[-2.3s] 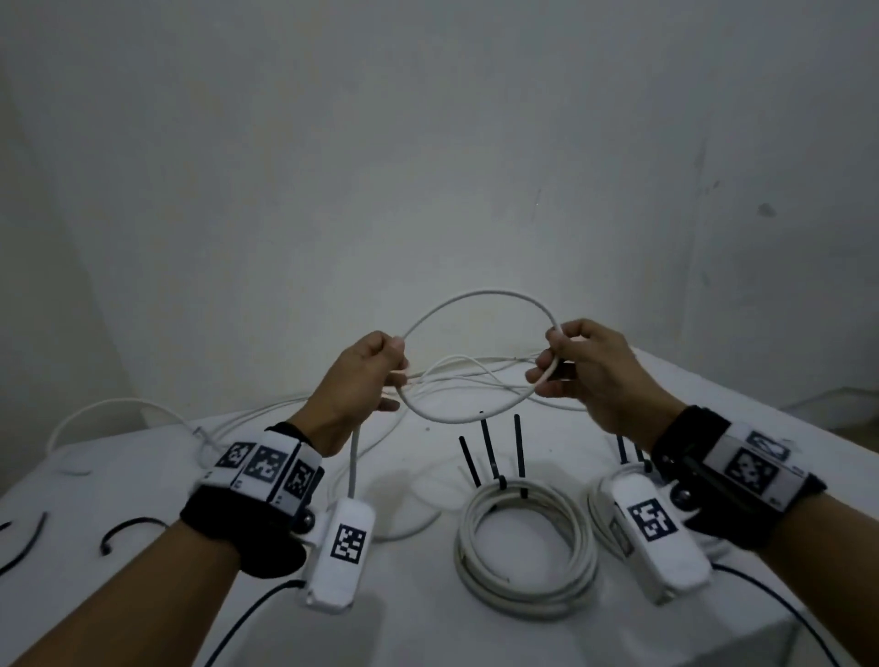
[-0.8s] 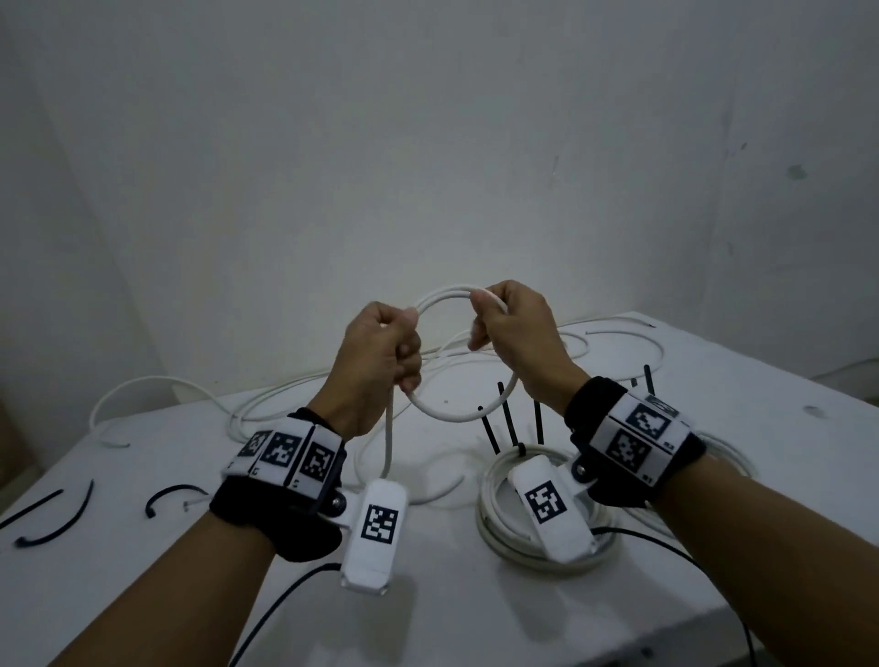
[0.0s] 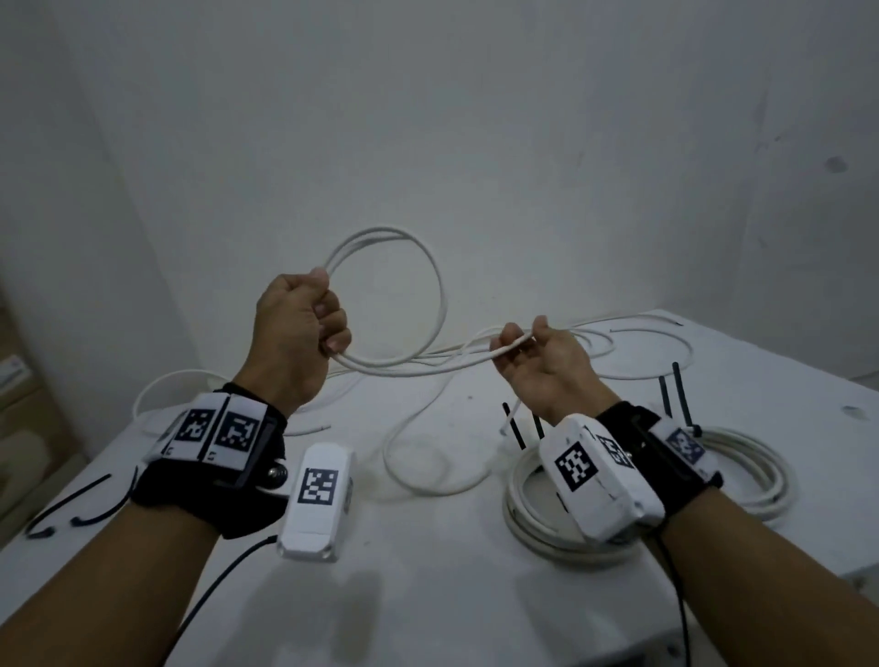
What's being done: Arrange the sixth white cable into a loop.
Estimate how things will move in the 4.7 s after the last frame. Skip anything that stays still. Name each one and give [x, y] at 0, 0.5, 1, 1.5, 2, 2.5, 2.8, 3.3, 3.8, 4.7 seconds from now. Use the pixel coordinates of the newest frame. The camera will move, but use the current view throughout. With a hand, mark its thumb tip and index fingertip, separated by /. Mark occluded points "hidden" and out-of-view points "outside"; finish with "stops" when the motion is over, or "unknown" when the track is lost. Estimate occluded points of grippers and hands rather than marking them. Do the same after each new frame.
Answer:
white cable: [391, 362] [443, 427] [460, 450] [447, 438] [443, 458] [406, 465] [356, 505] [283, 485] [281, 522] [196, 614]
left hand: [321, 273]/[311, 290] [391, 316]/[376, 334] [418, 319]/[411, 339] [417, 353]/[396, 360] [401, 369]/[428, 379] [358, 379]/[366, 412] [310, 414]/[319, 426] [211, 483]/[229, 465] [236, 515]/[231, 506] [145, 464]/[146, 477]
right hand: [529, 325]/[525, 320] [497, 306]/[479, 301] [473, 313]/[458, 313] [465, 302]/[451, 305] [460, 332]/[448, 325] [422, 336]/[412, 333] [364, 367]/[354, 369] [312, 352]/[299, 360] [291, 383]/[281, 388] [202, 445]/[192, 449]

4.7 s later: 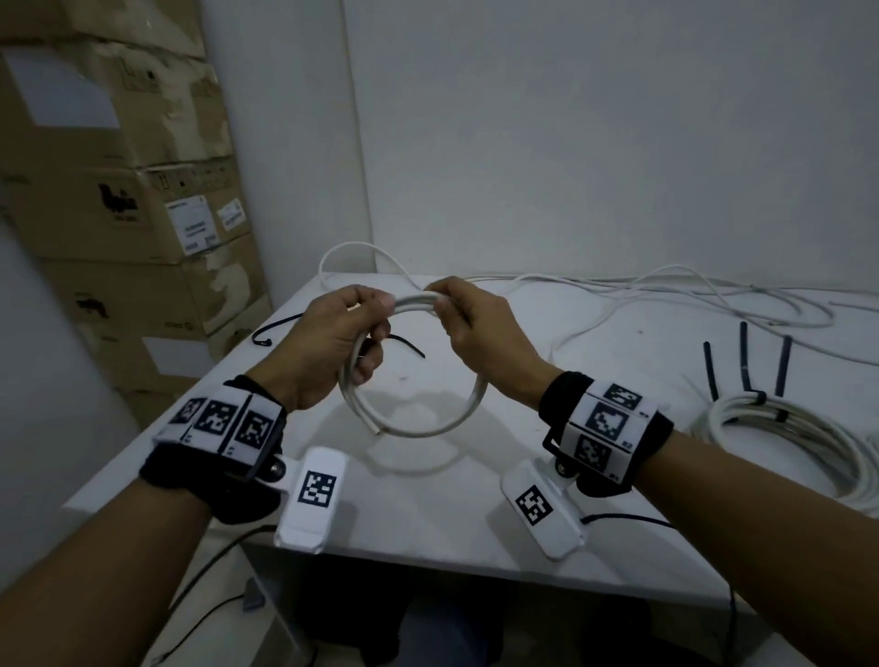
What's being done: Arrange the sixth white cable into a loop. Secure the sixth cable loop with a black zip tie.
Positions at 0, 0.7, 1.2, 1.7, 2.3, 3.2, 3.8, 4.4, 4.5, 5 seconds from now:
white cable: [415, 432] [327, 419] [372, 409] [496, 405] [531, 404] [525, 403] [524, 408] [536, 422] [537, 426] [546, 453]
black zip tie: [398, 338] [410, 348] [478, 378] [562, 327] [561, 291] [560, 327] [554, 333] [563, 345] [563, 347] [567, 337]
left hand: [391, 297]/[389, 308] [311, 289]/[294, 295] [357, 285]/[341, 291] [496, 274]/[483, 289] [549, 280]/[547, 292] [541, 305]/[567, 282] [537, 306]/[566, 291] [561, 321]/[589, 320] [565, 321]/[591, 329] [582, 298]/[590, 305]
right hand: [437, 294]/[423, 296] [382, 334]/[359, 322] [471, 348]/[474, 356] [594, 302]/[608, 302] [580, 295]/[611, 321] [583, 294]/[585, 306] [579, 301]/[580, 308] [574, 324]/[589, 318] [570, 322]/[587, 320] [577, 289]/[589, 301]

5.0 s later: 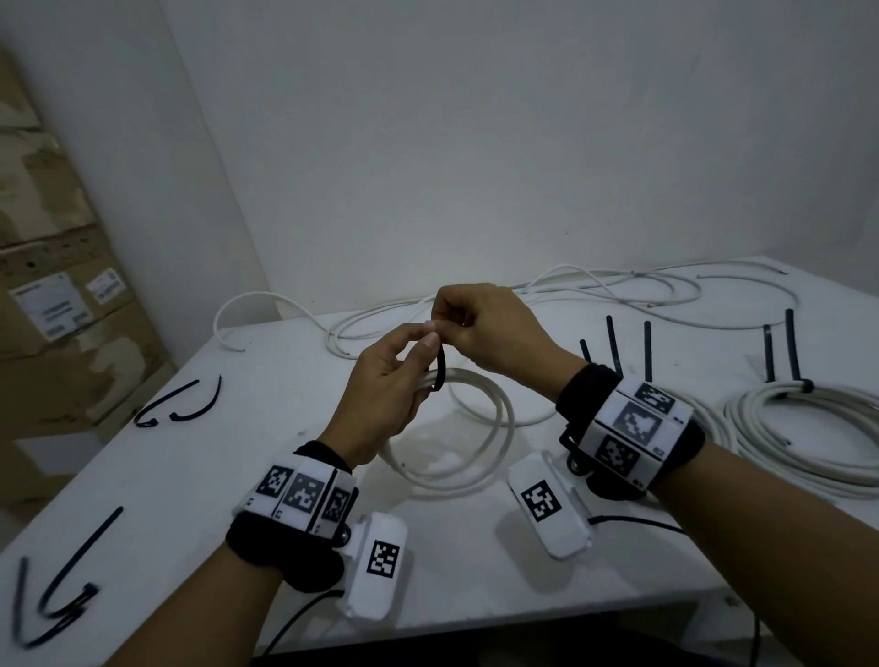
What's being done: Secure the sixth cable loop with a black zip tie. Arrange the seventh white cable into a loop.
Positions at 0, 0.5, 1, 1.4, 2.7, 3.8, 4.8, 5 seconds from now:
white cable: [450, 481] [452, 485] [457, 491] [468, 483] [632, 463] [653, 450] stops
black zip tie: [439, 366] [441, 321] [444, 326] [451, 297] [629, 330] stops
white cable: [412, 311] [412, 311] [412, 311] [412, 311] [412, 311] [540, 265] [568, 24] [564, 49]
left hand: [431, 331]/[445, 334] [433, 346]/[446, 361] [451, 347]/[441, 375] [457, 329]/[445, 353] [603, 396]/[610, 408] [511, 282]/[504, 279] [525, 132]/[542, 127] [520, 87]/[532, 115]
right hand: [431, 320]/[441, 331] [430, 262]/[448, 285] [433, 313]/[457, 325] [439, 276]/[460, 295] [728, 402]/[741, 417] [571, 263]/[550, 253] outside [608, 59]/[614, 60]

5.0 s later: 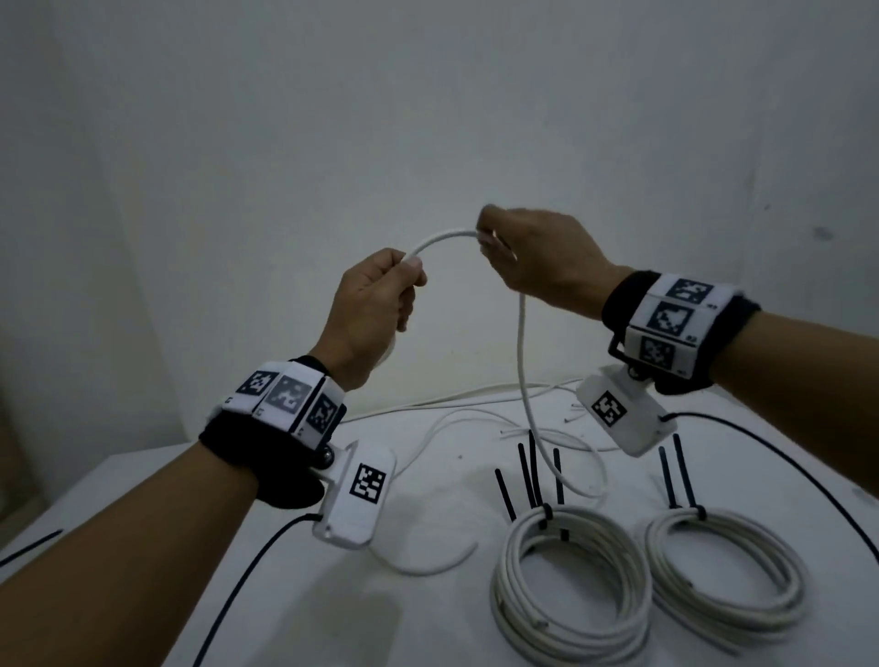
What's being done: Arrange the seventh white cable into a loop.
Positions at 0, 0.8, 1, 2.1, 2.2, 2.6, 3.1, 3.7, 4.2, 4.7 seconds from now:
white cable: [442, 237] [404, 329] [366, 379] [297, 409] [300, 423] [327, 439] [317, 459] [308, 462] [248, 438] [202, 492]
left hand: [409, 261]/[418, 285] [336, 371]/[340, 391] [325, 388]/[254, 389] [281, 364]/[296, 396] [286, 375]/[300, 404] [281, 376]/[280, 403] [297, 364]/[308, 408] [277, 364]/[304, 382] [190, 327]/[206, 339] [84, 373]/[106, 384]
right hand: [484, 240]/[490, 239] [510, 283]/[546, 290] [474, 277]/[498, 287] [440, 399]/[440, 422] [428, 416]/[424, 433] [387, 427]/[418, 392] [332, 389]/[358, 393] [341, 367]/[358, 378] [278, 575]/[324, 613] [327, 554]/[331, 576]

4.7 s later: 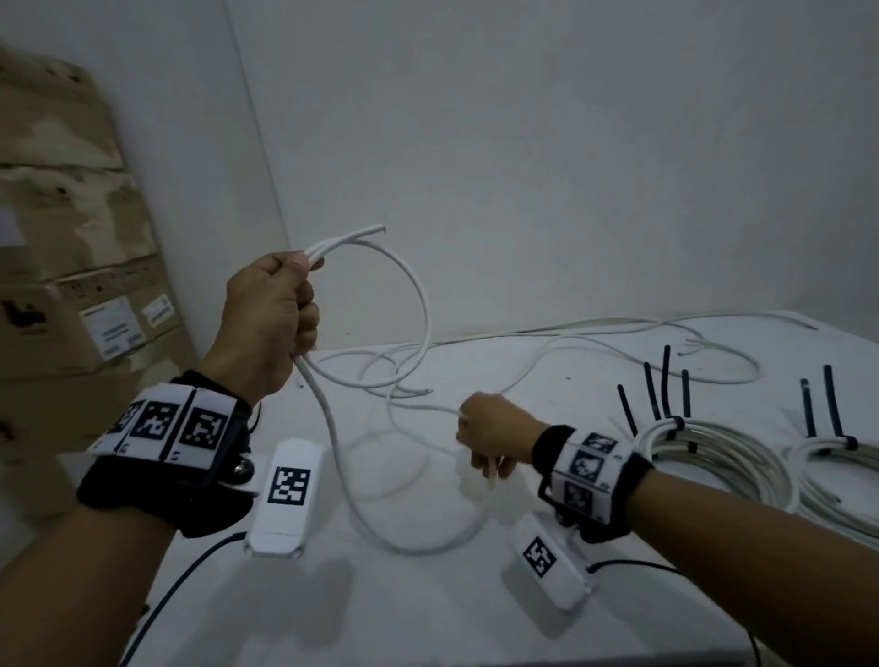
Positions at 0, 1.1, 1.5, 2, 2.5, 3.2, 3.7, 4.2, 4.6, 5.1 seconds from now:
white cable: [343, 385] [537, 372] [525, 372] [522, 383] [532, 372] [540, 376] [548, 405] [539, 394] [521, 376] [463, 318]
left hand: [299, 257]/[318, 266] [496, 228]/[509, 243] [475, 214]/[484, 240] [460, 262]/[454, 258] [483, 248]/[477, 263] [519, 265]/[502, 261] [505, 264]/[480, 283] [522, 252]/[531, 283] [468, 239]/[480, 264] [407, 189]/[420, 213]
right hand: [470, 435]/[475, 452] [515, 205]/[540, 250] [531, 184]/[516, 241] [568, 216]/[546, 240] [531, 226]/[554, 280] [524, 229]/[537, 280] [508, 243]/[538, 284] [502, 236]/[536, 256] [558, 232]/[565, 279] [474, 394]/[475, 423]

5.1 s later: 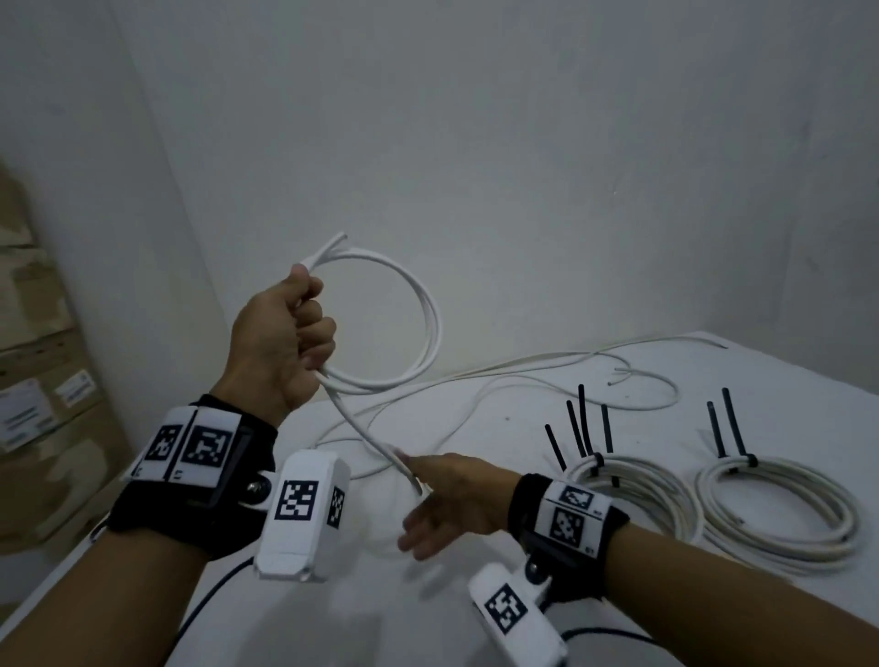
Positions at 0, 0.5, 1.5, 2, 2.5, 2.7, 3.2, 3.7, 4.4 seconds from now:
white cable: [374, 382] [356, 430] [426, 463] [431, 434] [434, 431] [391, 399] [336, 408] [336, 488] [398, 463]
left hand: [302, 266]/[313, 289] [280, 323]/[283, 343] [401, 333]/[401, 361] [410, 312]/[395, 316] [395, 275]/[390, 314] [331, 262]/[324, 306] [266, 260]/[265, 306] [282, 320]/[265, 364] [346, 319]/[359, 355]
right hand: [394, 456]/[402, 483] [450, 362]/[447, 348] [462, 309]/[451, 319] [439, 308]/[437, 307] [430, 267]/[429, 264] [460, 298]/[475, 315] [361, 507]/[357, 542] [423, 389]/[400, 374] [434, 343]/[435, 355]

